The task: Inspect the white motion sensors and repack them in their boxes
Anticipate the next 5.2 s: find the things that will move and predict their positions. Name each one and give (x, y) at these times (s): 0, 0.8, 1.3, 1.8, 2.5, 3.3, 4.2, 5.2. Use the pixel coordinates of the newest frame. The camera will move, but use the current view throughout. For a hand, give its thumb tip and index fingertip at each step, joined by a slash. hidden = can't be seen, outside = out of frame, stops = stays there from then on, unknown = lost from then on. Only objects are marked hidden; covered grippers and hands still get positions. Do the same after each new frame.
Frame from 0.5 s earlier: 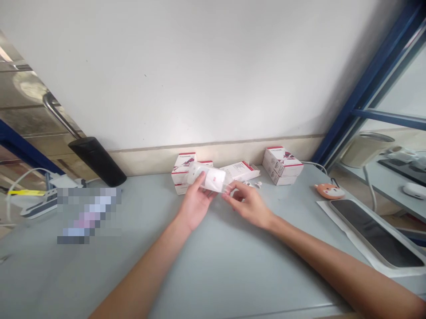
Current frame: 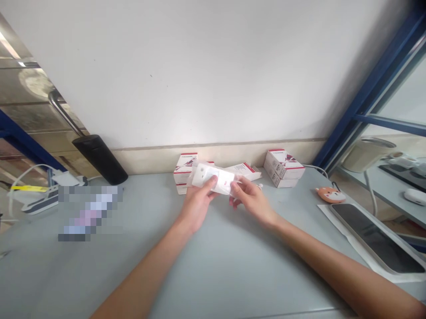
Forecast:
white motion sensor in clear plastic bag: (216, 180) (231, 180) (229, 183) (226, 182) (254, 157) (232, 164) (221, 193) (224, 199)
open red and white cardboard box: (242, 172) (242, 172) (242, 172) (242, 172) (242, 172) (233, 188) (223, 206) (221, 218)
left hand: (216, 177)/(213, 167) (228, 192)/(224, 178) (215, 179)/(226, 175) (218, 176)/(220, 183) (239, 149)/(236, 152) (230, 193)/(214, 168) (226, 203)/(222, 192) (237, 212)/(218, 205)
right hand: (233, 184)/(231, 182) (248, 170)/(250, 178) (240, 177)/(244, 182) (243, 177)/(244, 173) (252, 170)/(261, 146) (239, 184)/(239, 183) (239, 194)/(233, 194) (242, 204)/(228, 205)

